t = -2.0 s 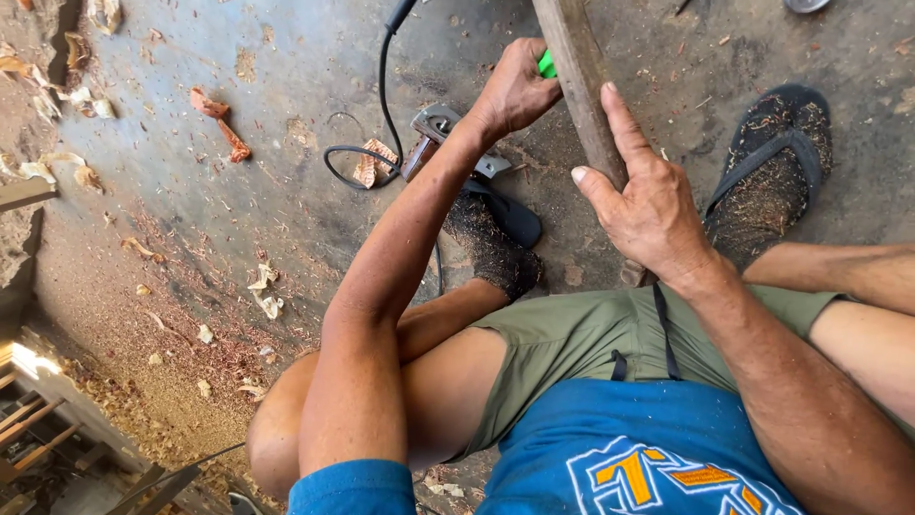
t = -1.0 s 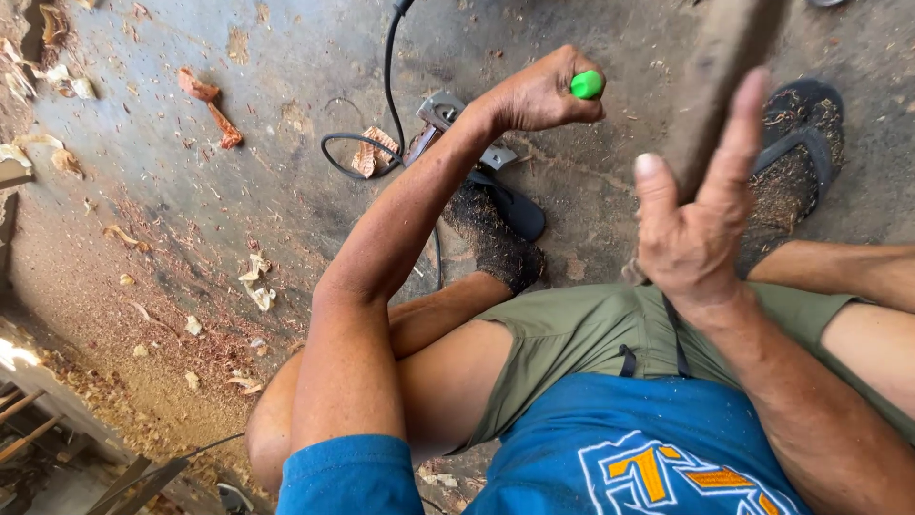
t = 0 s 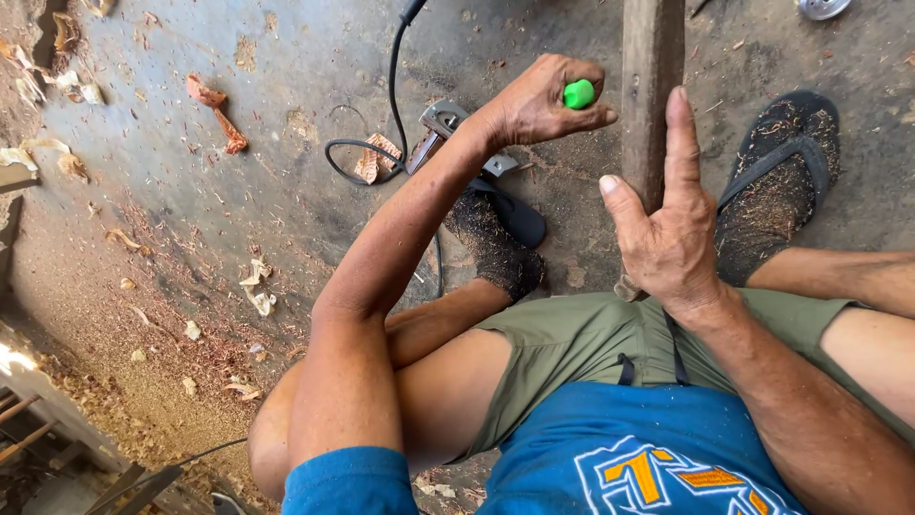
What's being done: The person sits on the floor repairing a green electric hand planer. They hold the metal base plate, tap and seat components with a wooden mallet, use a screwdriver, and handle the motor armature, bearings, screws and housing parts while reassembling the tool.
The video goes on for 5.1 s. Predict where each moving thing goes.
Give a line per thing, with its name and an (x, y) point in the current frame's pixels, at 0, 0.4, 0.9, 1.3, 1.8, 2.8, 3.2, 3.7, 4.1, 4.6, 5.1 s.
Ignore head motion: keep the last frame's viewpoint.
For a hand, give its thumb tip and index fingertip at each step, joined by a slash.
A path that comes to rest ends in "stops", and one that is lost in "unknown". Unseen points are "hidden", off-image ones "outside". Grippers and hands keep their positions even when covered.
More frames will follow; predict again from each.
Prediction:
wooden mallet stick: (650, 107) (644, 107) (639, 108) (637, 108) (593, 111) (651, 97) (614, 109) (606, 123) stops
green-handled screwdriver: (578, 94) (574, 97) (575, 97) (574, 93) (563, 102) (564, 85) (531, 126) (477, 100) (325, 341) (312, 356) (316, 349)
left hand: (611, 116)/(573, 103) (607, 118)/(566, 108) (608, 117)/(568, 108) (607, 113)/(568, 108) (597, 118)/(590, 103) (597, 101)/(572, 97) (517, 129)/(511, 124) (463, 108)/(463, 100) (335, 341)/(338, 283) (326, 350)/(311, 285) (328, 345)/(314, 282)
right hand: (611, 187)/(687, 101) (608, 188)/(680, 101) (607, 189)/(678, 103) (605, 189)/(674, 102) (596, 196)/(642, 100) (613, 176)/(689, 89) (608, 178)/(664, 101) (554, 141)/(536, 127) (505, 157)/(488, 141) (502, 155)/(495, 128) (493, 148)/(490, 129)

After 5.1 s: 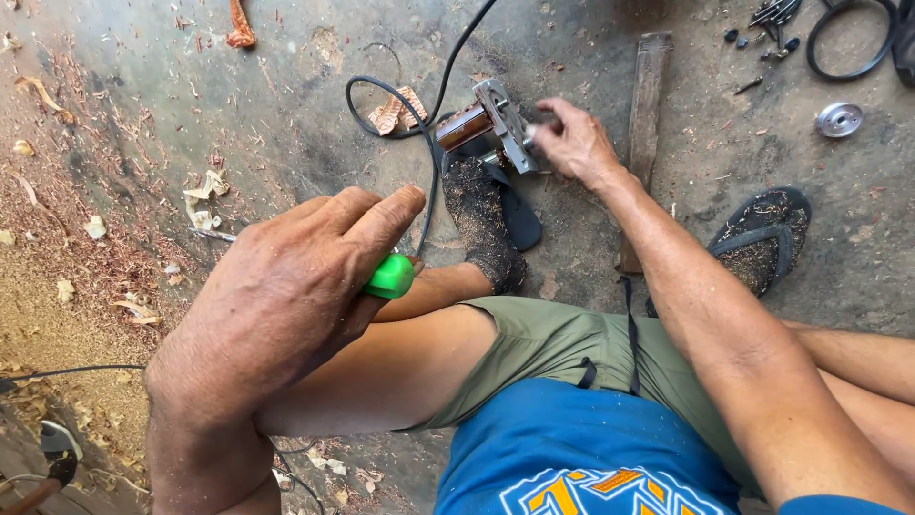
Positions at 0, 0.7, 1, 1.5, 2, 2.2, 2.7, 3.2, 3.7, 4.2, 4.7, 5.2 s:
green-handled screwdriver: (387, 276) (390, 279) (394, 275) (387, 319) (356, 390) (367, 399) (375, 433) (230, 425) outside outside stops
metal plate with armature and cutter drum: (495, 127) (495, 127) (495, 127) (495, 127) (495, 127) (495, 127) (495, 127) (495, 127) (495, 127) (495, 127) (501, 117) (560, 66)
small silver pulley: (530, 134) (532, 138) (535, 137) (665, 63) (712, 117) (819, 101) (796, 111) stops
left hand: (400, 276)/(412, 198) (405, 275)/(410, 201) (405, 274)/(413, 202) (408, 299)/(427, 229) (395, 289)/(412, 233) (404, 277)/(414, 223) (462, 229)/(466, 159) (466, 209)/(448, 109) (418, 210)/(415, 145) (407, 193)/(392, 146) (343, 233)/(313, 172) (415, 150)/(401, 126)
right hand: (533, 136)/(533, 117) (538, 132)/(535, 127) (537, 129)/(534, 119) (677, 63)/(665, 41) (717, 81)/(727, 70) (784, 96)/(823, 78) (440, 212)/(444, 144) (438, 179)/(429, 155) outside (694, 23)/outside (516, 132)/(535, 102) (569, 90)/(582, 85)

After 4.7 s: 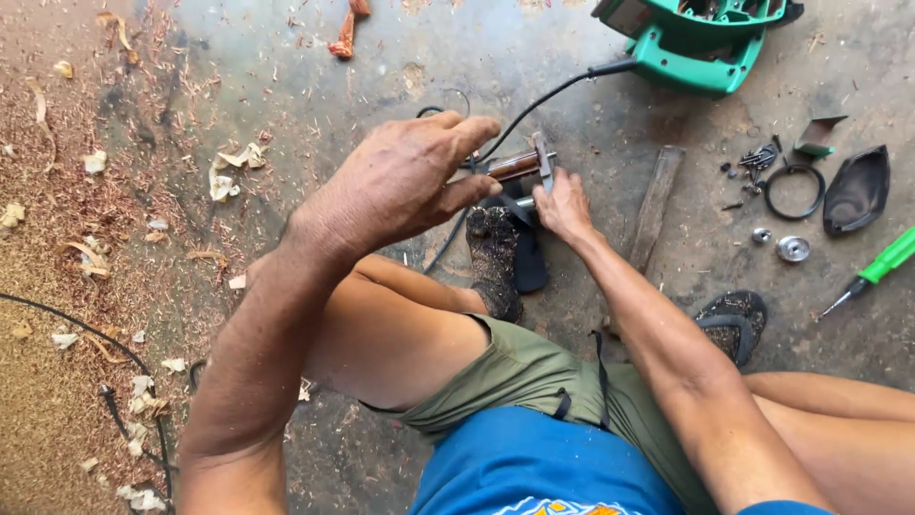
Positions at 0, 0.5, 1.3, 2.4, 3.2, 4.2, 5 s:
metal plate with armature and cutter drum: (532, 167) (608, 148) (674, 148) (679, 158) (684, 155) (684, 154) (674, 148)
dark flip-flop: (525, 246) (525, 246) (524, 160) stops
left hand: (490, 189)/(486, 129) (487, 159)/(479, 135) (493, 158)/(493, 145) (650, 158)/(646, 133) (661, 177)/(655, 151) (669, 191)/(642, 171) (648, 149)/(642, 126)
right hand: (539, 184)/(557, 168) (606, 167)/(610, 168) (666, 164)/(681, 157) (675, 162)/(644, 157) (680, 162)/(653, 149) (684, 163)/(657, 160) (711, 146)/(650, 139)

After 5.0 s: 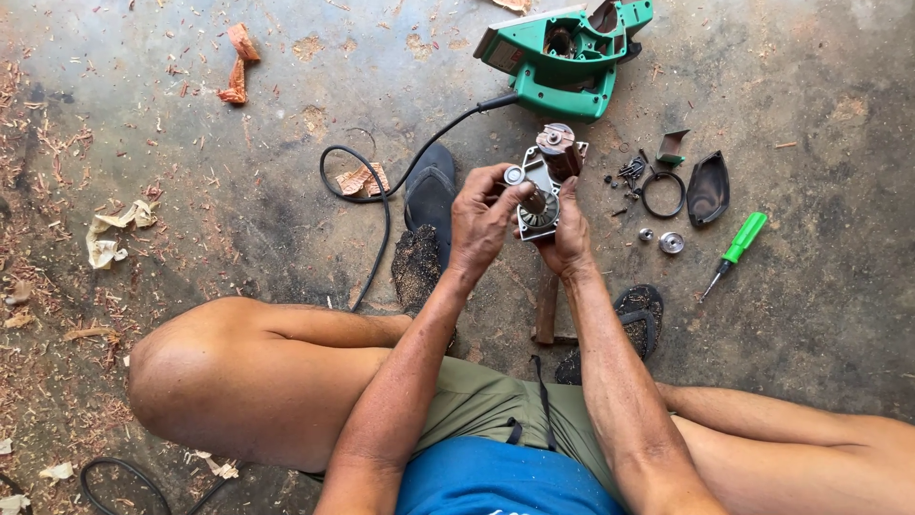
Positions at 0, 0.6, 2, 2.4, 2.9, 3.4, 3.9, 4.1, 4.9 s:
wooden mallet stick: (548, 286) (548, 286) (548, 286) (548, 286) (548, 286) (548, 286) (538, 238) (521, 240) (535, 242)
metal plate with armature and cutter drum: (546, 183) (545, 173) (467, 186) (470, 189) (468, 186) (467, 196) (450, 194) (456, 199) (476, 212)
left hand: (528, 187)/(520, 170) (491, 185)/(477, 170) (444, 164)/(446, 164) (432, 165)/(443, 160) (409, 164)/(431, 168) (424, 172)/(438, 175) (423, 171)/(425, 174) (433, 173)/(433, 176) (443, 177)/(442, 185)
right hand: (576, 181)/(530, 182) (537, 181)/(567, 176) (490, 221)/(529, 154) (483, 229)/(507, 164) (505, 210)/(526, 158) (568, 205)/(586, 198) (556, 232)/(557, 220) (593, 208)/(554, 205) (648, 188)/(593, 181)

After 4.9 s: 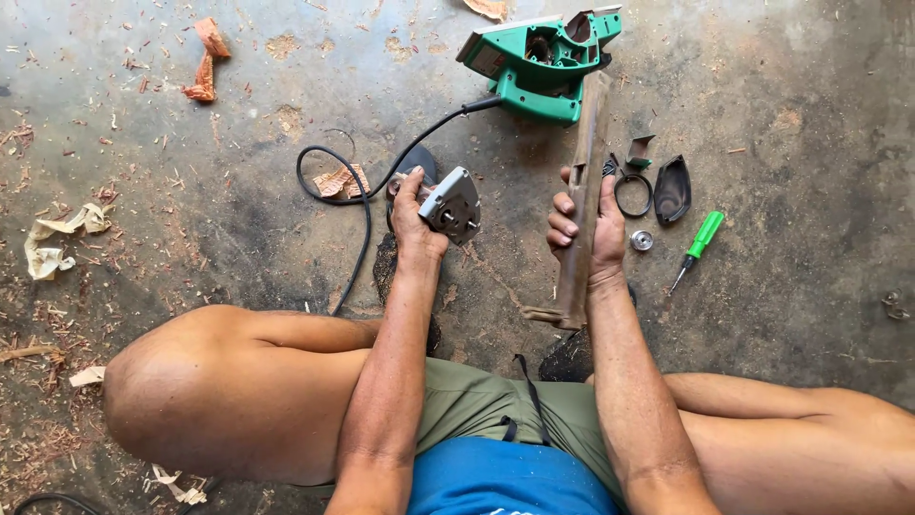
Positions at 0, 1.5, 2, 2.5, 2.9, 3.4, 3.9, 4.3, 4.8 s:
wooden mallet stick: (582, 200) (479, 151) (441, 140) (603, 196) (474, 162) (443, 174) (273, 184) (246, 207) (241, 226)
metal plate with armature and cutter drum: (449, 205) (484, 189) (480, 188) (486, 189) (494, 214) (489, 226) (451, 206) stops
left hand: (415, 169)/(414, 178) (435, 161)/(446, 171) (442, 171)/(468, 164) (434, 175)/(462, 166) (452, 173)/(483, 178) (459, 192)/(467, 193) (453, 204)/(423, 168) (444, 203)/(420, 164) (437, 203)/(421, 166)
right hand: (616, 178)/(567, 171) (533, 233)/(547, 195) (519, 261)/(545, 217) (606, 257)/(678, 221) (522, 230)/(534, 211) (498, 238)/(507, 207) (471, 223)/(489, 171) (487, 230)/(470, 177) (483, 249)/(460, 197)

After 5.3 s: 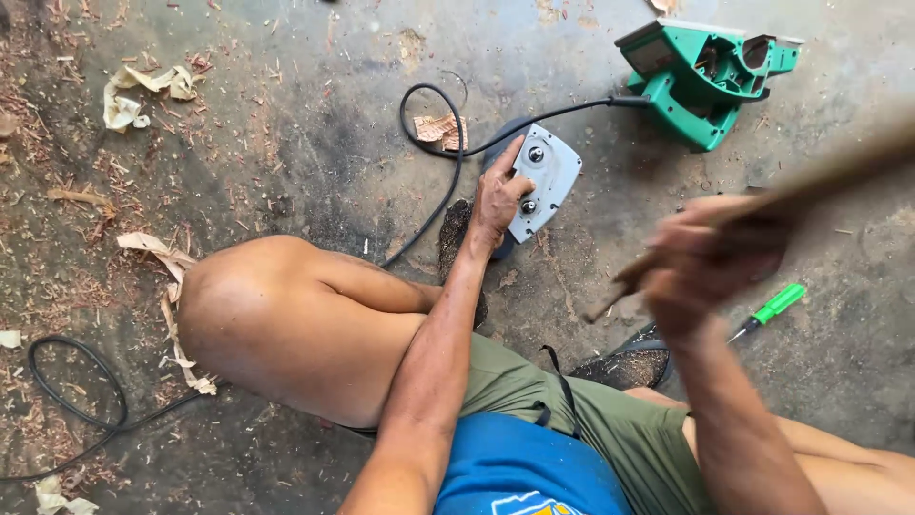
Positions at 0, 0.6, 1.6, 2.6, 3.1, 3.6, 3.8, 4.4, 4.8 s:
wooden mallet stick: (765, 222) (779, 202) (626, 194) (590, 205) (803, 242) (642, 213) (623, 224) (640, 250) (640, 250)
metal plate with armature and cutter drum: (542, 180) (540, 186) (532, 203) (544, 184) (536, 189) (551, 206) (560, 214) (570, 228) (566, 216)
left hand: (529, 181)/(526, 135) (526, 184)/(524, 142) (521, 189)/(525, 149) (524, 187)/(527, 148) (522, 185)/(530, 148) (536, 204)/(541, 160) (544, 215)/(551, 173) (561, 214)/(585, 186) (536, 199)/(566, 200)
right hand: (675, 240)/(722, 207) (677, 203)/(781, 158) (599, 222)/(629, 158) (601, 249)/(605, 199) (670, 212)/(673, 212) (611, 244)/(647, 195) (600, 258)/(625, 215) (621, 204)/(585, 224) (602, 223)/(598, 201)

